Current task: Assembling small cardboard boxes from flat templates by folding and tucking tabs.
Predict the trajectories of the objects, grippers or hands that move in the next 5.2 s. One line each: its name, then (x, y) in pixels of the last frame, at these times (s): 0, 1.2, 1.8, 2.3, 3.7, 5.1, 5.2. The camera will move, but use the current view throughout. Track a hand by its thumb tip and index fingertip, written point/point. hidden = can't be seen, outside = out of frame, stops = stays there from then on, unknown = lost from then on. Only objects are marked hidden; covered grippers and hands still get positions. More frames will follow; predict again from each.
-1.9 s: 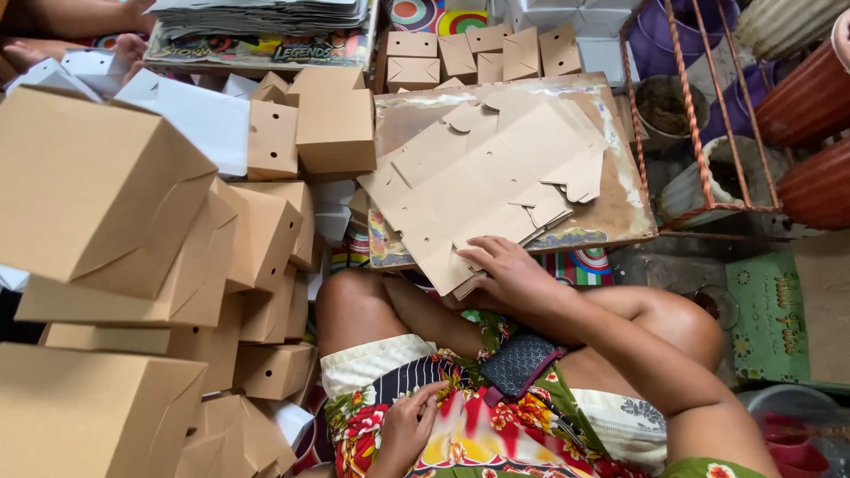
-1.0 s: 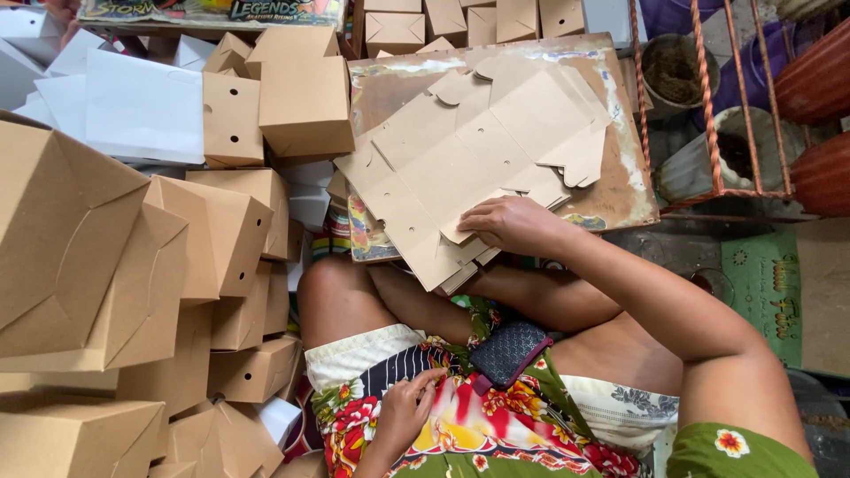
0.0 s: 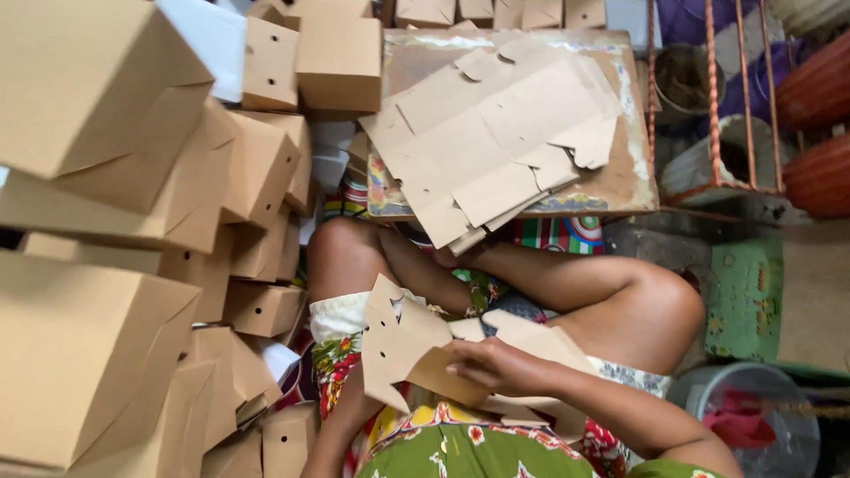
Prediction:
brown cardboard box template: (458, 361) (477, 350) (476, 330) (451, 334) (465, 357) (451, 384) (435, 368)
left hand: (394, 368)/(398, 375) (417, 353)/(416, 315) (404, 344)/(411, 305) (395, 346)/(405, 303) (404, 353)/(416, 320) (373, 392)/(392, 362) (367, 385)/(381, 357)
right hand: (451, 370)/(440, 364) (430, 403)/(419, 370) (455, 349)/(447, 345) (451, 335)/(453, 334) (456, 376)/(460, 379) (438, 385)/(410, 372) (413, 361)/(388, 343)

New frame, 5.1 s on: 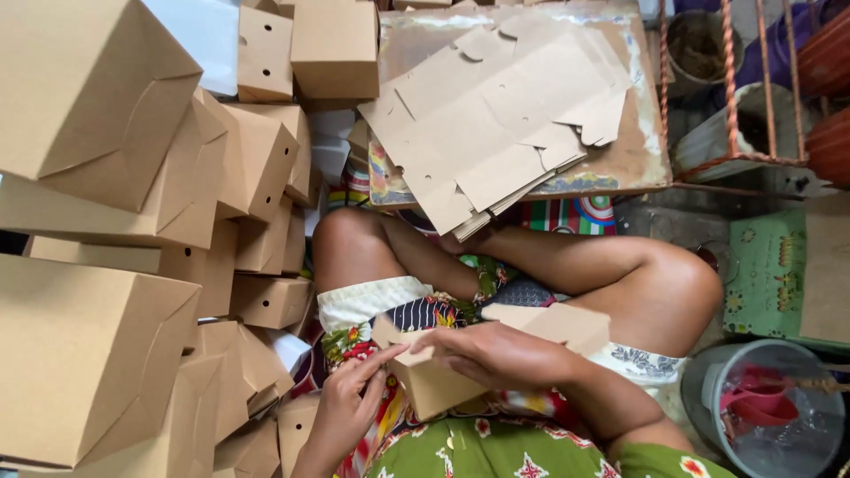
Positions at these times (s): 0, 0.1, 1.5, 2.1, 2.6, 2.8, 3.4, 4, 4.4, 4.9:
brown cardboard box template: (458, 365) (441, 355) (462, 321) (451, 325) (499, 302) (517, 311) (457, 316) (466, 314) (464, 305) (459, 294)
left hand: (383, 376)/(401, 346) (377, 369)/(390, 340) (400, 353)/(404, 360) (416, 356)/(412, 365) (409, 338)/(417, 303) (415, 352)/(420, 310) (402, 357)/(403, 322) (415, 347)/(421, 312) (421, 336)/(418, 298) (423, 336)/(413, 300)
right hand: (446, 366)/(418, 355) (420, 343)/(394, 327) (502, 330)/(504, 320) (465, 343)/(469, 339) (551, 333)/(542, 332) (596, 321)/(583, 332) (467, 278)/(462, 284) (493, 376)/(485, 359) (481, 350)/(466, 326) (510, 342)/(491, 328)

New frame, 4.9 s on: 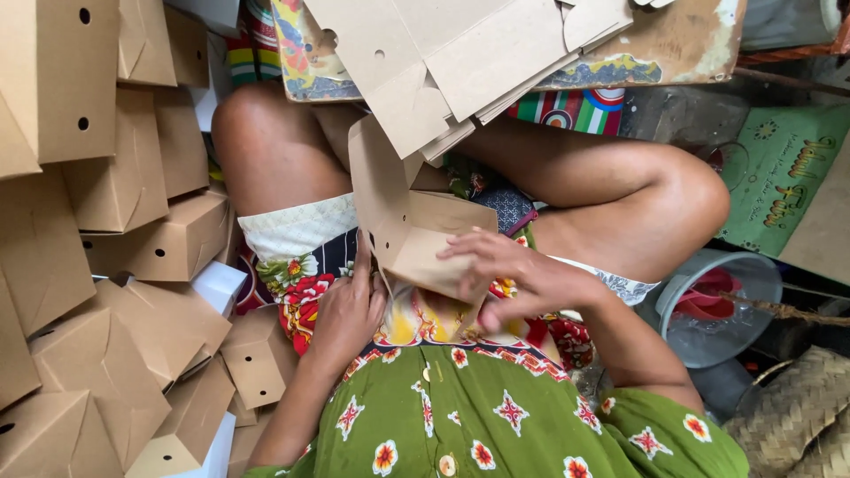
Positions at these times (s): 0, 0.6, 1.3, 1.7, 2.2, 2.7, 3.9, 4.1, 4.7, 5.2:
brown cardboard box template: (422, 243) (431, 238) (420, 240) (423, 247) (419, 240) (411, 228) (418, 231) (415, 233) (334, 281) (337, 293)
left hand: (378, 282)/(363, 236) (390, 273)/(389, 220) (394, 266)/(375, 281) (382, 277)/(389, 272) (391, 287)/(388, 287) (395, 276)/(389, 277) (424, 287)/(407, 300) (412, 290)/(398, 301) (301, 342)/(312, 325) (297, 339)/(307, 312)
right hand: (487, 338)/(462, 299) (461, 261)/(470, 255) (441, 272)/(446, 269) (463, 278)/(467, 280) (428, 293)/(429, 289) (420, 280)/(426, 271) (479, 285)/(459, 279) (460, 289)/(443, 280) (333, 327)/(312, 316) (351, 199)/(325, 196)

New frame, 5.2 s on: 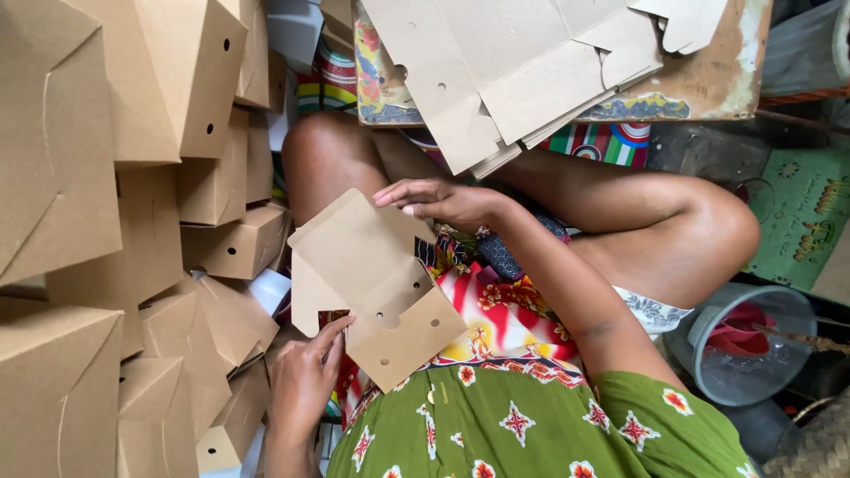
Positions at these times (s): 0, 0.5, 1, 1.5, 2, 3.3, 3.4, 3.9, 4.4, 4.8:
brown cardboard box template: (382, 299) (378, 310) (377, 320) (387, 345) (419, 302) (423, 285) (417, 289) (410, 287) (414, 283) (418, 280)
left hand: (339, 342)/(351, 317) (330, 354)/(349, 329) (351, 339)/(356, 323) (361, 347)/(365, 326) (378, 328)/(352, 283) (445, 347)/(462, 303) (436, 348)/(456, 315) (433, 351)/(451, 335) (433, 353)/(453, 336) (439, 353)/(445, 352)
right hand: (405, 212)/(381, 209) (427, 243)/(405, 236) (431, 310)/(407, 268) (453, 365)/(436, 326) (474, 274)/(443, 249) (472, 283)/(442, 283) (454, 276)/(430, 276) (423, 311)/(411, 278) (425, 288)/(421, 274) (434, 304)/(432, 289)

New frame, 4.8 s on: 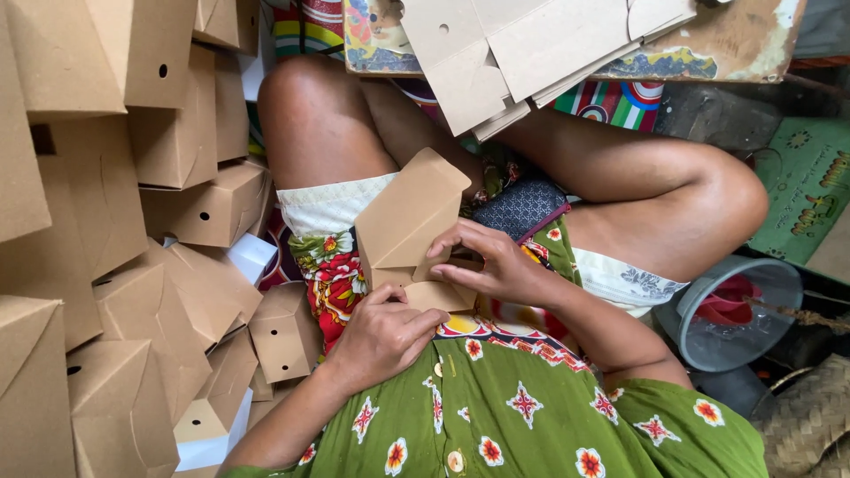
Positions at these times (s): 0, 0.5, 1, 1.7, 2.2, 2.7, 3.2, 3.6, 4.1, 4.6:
brown cardboard box template: (414, 246) (421, 241) (421, 242) (413, 245) (421, 240) (430, 248) (428, 265) (411, 279) (433, 266) (393, 264)
left hand: (436, 322)/(443, 321) (436, 325)/(441, 323) (431, 323)/(441, 317) (435, 326)/(446, 320) (438, 328)/(450, 324) (440, 326)/(453, 321) (416, 324)/(431, 319) (381, 321)/(394, 325) (376, 296)/(372, 297) (337, 291)/(348, 290)
right hand: (431, 272)/(430, 256) (441, 267)/(440, 245) (459, 276)/(455, 220) (433, 285)/(432, 232) (450, 268)/(461, 256) (453, 297)/(432, 280) (445, 331)/(458, 325) (410, 348)/(416, 334) (376, 336)/(378, 297) (448, 193)/(434, 176)

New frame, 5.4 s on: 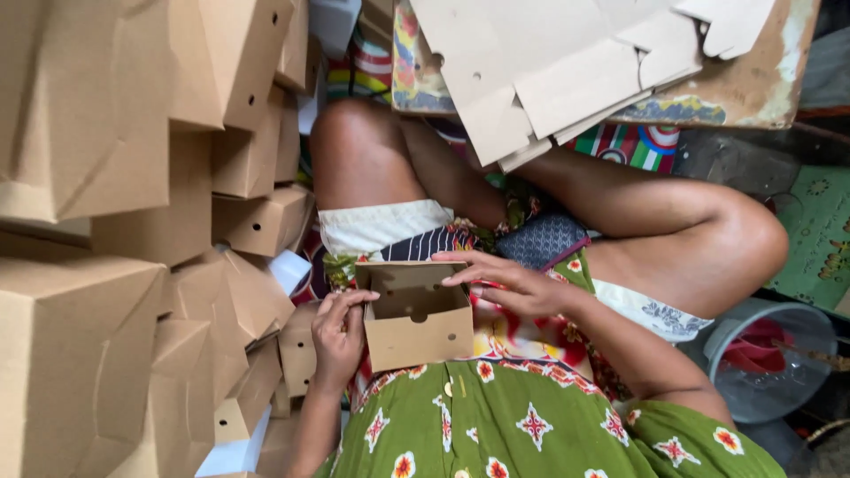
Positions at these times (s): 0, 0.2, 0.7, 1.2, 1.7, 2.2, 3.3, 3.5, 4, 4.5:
brown cardboard box template: (416, 316) (420, 313) (413, 325) (421, 319) (422, 319) (424, 320) (494, 109) outside outside outside
left hand: (357, 299)/(375, 299) (367, 303)/(388, 295) (376, 320)/(342, 271) (363, 316)/(389, 300) (362, 328)/(366, 284) (373, 339)/(393, 309) (389, 340)/(396, 325) (390, 328)/(403, 312) (394, 309)/(412, 293) (419, 300)/(442, 283)
right hand: (476, 288)/(443, 285) (482, 298)/(445, 277) (467, 299)/(452, 283) (473, 302)/(441, 291) (438, 289)/(421, 279) (445, 339)/(436, 322) (563, 179)/(543, 96) outside outside (495, 177)/(479, 102)

